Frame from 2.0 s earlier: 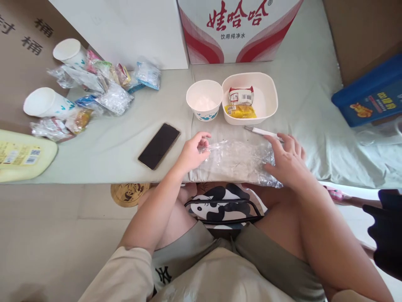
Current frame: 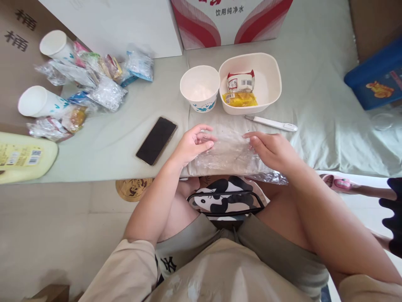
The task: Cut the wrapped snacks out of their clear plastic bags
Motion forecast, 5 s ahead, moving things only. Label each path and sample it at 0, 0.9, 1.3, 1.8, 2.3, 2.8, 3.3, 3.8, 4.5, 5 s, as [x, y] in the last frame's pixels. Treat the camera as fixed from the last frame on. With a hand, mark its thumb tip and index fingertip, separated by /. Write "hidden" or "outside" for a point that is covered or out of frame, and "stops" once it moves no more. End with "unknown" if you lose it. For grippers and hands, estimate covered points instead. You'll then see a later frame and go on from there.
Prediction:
clear plastic bag: [229, 154] [228, 146] [222, 147] [222, 145] [217, 155] [222, 154] [235, 167] [236, 132] [227, 141] [232, 125]
left hand: [215, 145]/[212, 133] [202, 134]/[199, 126] [192, 119]/[189, 113] [219, 149]/[217, 130] [204, 150]/[194, 126] [200, 154]/[202, 149] [221, 156]/[215, 150] [224, 134]/[223, 133] [207, 128]/[206, 137] [220, 136]/[214, 128]
right hand: [250, 138]/[242, 140] [251, 143]/[263, 148] [240, 153]/[256, 154] [237, 148]/[241, 126] [230, 152]/[227, 136] [242, 153]/[238, 141] [249, 142]/[253, 144] [243, 130]/[244, 132] [247, 128]/[248, 139] [236, 134]/[246, 136]

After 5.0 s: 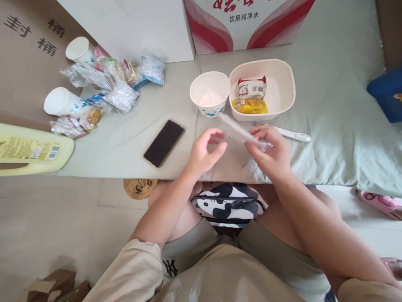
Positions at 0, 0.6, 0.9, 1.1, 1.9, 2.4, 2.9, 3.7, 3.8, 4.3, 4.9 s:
clear plastic bag: [241, 132] [231, 147] [202, 132] [200, 85] hidden hidden hidden hidden hidden hidden hidden
white utility knife: [285, 133] [285, 133] [285, 133] [285, 133] [285, 133] [285, 133] [285, 133] [285, 133] [285, 133] [285, 133] [276, 128]
blue snack packet: [153, 69] [153, 69] [153, 69] [153, 69] [153, 69] hidden hidden [231, 137] [232, 140] [229, 146] [221, 130]
clear plastic bag: [153, 67] [153, 67] [153, 67] [153, 67] [153, 67] hidden hidden [231, 140] [232, 141] [229, 145] [223, 130]
left hand: [228, 143]/[221, 134] [231, 139]/[224, 145] [203, 123]/[186, 126] [209, 85]/[195, 86] [183, 45]/[182, 48] unknown
right hand: [244, 142]/[254, 145] [232, 146]/[235, 136] [238, 141]/[236, 139] [236, 142]/[234, 145] [237, 141]/[232, 141] [231, 141]/[228, 143] [230, 144]/[226, 146] [238, 137]/[242, 137] [236, 139]/[240, 130] [233, 150]/[234, 137] [270, 134]/[269, 126]

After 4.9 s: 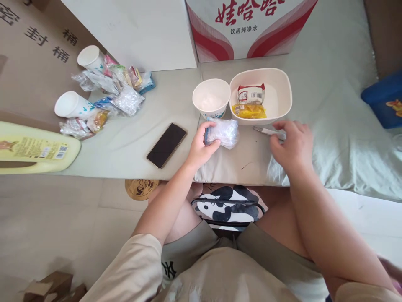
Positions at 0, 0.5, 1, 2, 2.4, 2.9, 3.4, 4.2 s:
white utility knife: [274, 133] [258, 136] [235, 138] [271, 135] [277, 138] stops
blue snack packet: [222, 133] [218, 134] [223, 137] [225, 144] [230, 149] [236, 142] [234, 144] [233, 145]
clear plastic bag: [224, 133] [219, 134] [225, 137] [222, 141] [226, 146] [236, 142] [237, 146] [229, 169]
left hand: [222, 139]/[216, 126] [218, 143]/[211, 120] [223, 144]/[218, 123] [211, 133]/[215, 128] [214, 136]/[213, 127] [198, 135]/[197, 121] [207, 138]/[208, 137] [219, 151]/[220, 142]
right hand: [268, 138]/[268, 130] [264, 138]/[256, 139] [242, 141]/[235, 141] [266, 139]/[261, 133] [241, 150]/[234, 137] [285, 144]/[274, 142] [267, 149]/[263, 153] [243, 155]/[238, 144]

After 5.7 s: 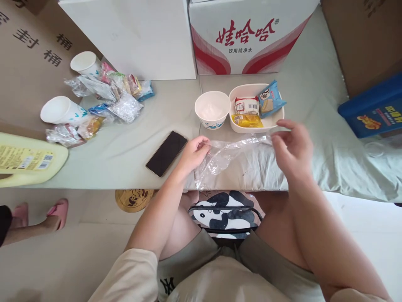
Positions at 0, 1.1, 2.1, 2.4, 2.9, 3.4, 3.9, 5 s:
clear plastic bag: [231, 151] [231, 161] [232, 159] [234, 160] [234, 156] [240, 162] [243, 171] [244, 153]
left hand: [211, 145]/[211, 147] [211, 150]/[205, 135] [198, 162]/[192, 162] [196, 150]/[190, 151] [201, 152]/[196, 155] [204, 147]/[203, 150] [205, 151]/[209, 142] [225, 147]/[235, 151]
right hand: [270, 138]/[271, 124] [258, 183]/[261, 187] [280, 163]/[281, 166] [275, 148]/[271, 153] [281, 146]/[276, 148] [278, 156]/[278, 154] [265, 182]/[259, 157] [250, 156]/[244, 154]

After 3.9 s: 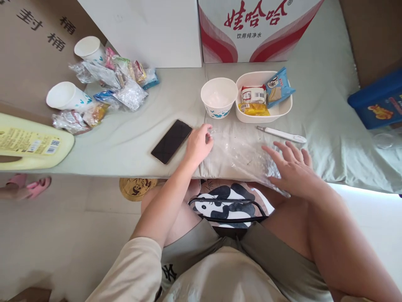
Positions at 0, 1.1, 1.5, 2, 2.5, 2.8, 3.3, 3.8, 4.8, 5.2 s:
clear plastic bag: [246, 159] [249, 139] [240, 147] [242, 142] [239, 148] [238, 140] [236, 142] [236, 142] [239, 137] hidden
left hand: [209, 139]/[213, 130] [231, 131]/[240, 139] [231, 134]/[232, 132] [223, 135]/[220, 139] [224, 136]/[221, 144] [226, 139]/[219, 121] [226, 136]/[225, 133] [222, 138]/[216, 133] [233, 136]/[232, 135] [227, 140]/[226, 145]
right hand: [268, 171]/[263, 146] [255, 142]/[249, 141] [248, 141]/[240, 134] [258, 141]/[256, 144] [255, 135]/[256, 123] [252, 135]/[270, 110] [242, 140]/[247, 144] [253, 136]/[255, 136] [237, 140]/[248, 144] [208, 93]/[221, 92]

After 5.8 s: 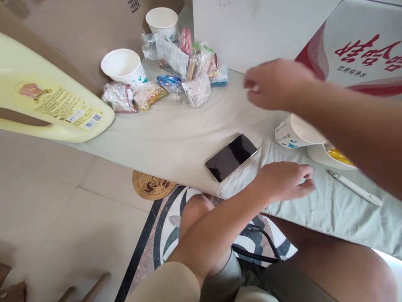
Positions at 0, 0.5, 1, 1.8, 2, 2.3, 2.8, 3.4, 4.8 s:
white utility knife: [355, 189] [355, 189] [355, 189] [355, 189] [355, 189] [355, 189] [355, 189] [335, 189] [341, 185]
plastic-wrapped white snack: [197, 89] [205, 97] [345, 160] [331, 177] [328, 178] [325, 192] [316, 174] [306, 159] [298, 171]
left hand: [313, 184]/[302, 187] [311, 186]/[303, 189] [302, 178]/[298, 184] [347, 196]/[322, 175] [340, 194]/[320, 175] [337, 198]/[321, 183] [335, 185]/[307, 152] [315, 175]/[301, 144] [302, 175]/[296, 154]
right hand: [222, 103]/[226, 94] [206, 101]/[214, 96] [372, 153]/[336, 153] [354, 190]/[352, 185] [352, 190]/[352, 192] [347, 195]/[352, 175] [346, 185]/[340, 180] [353, 201]/[335, 197] [347, 188]/[342, 179]

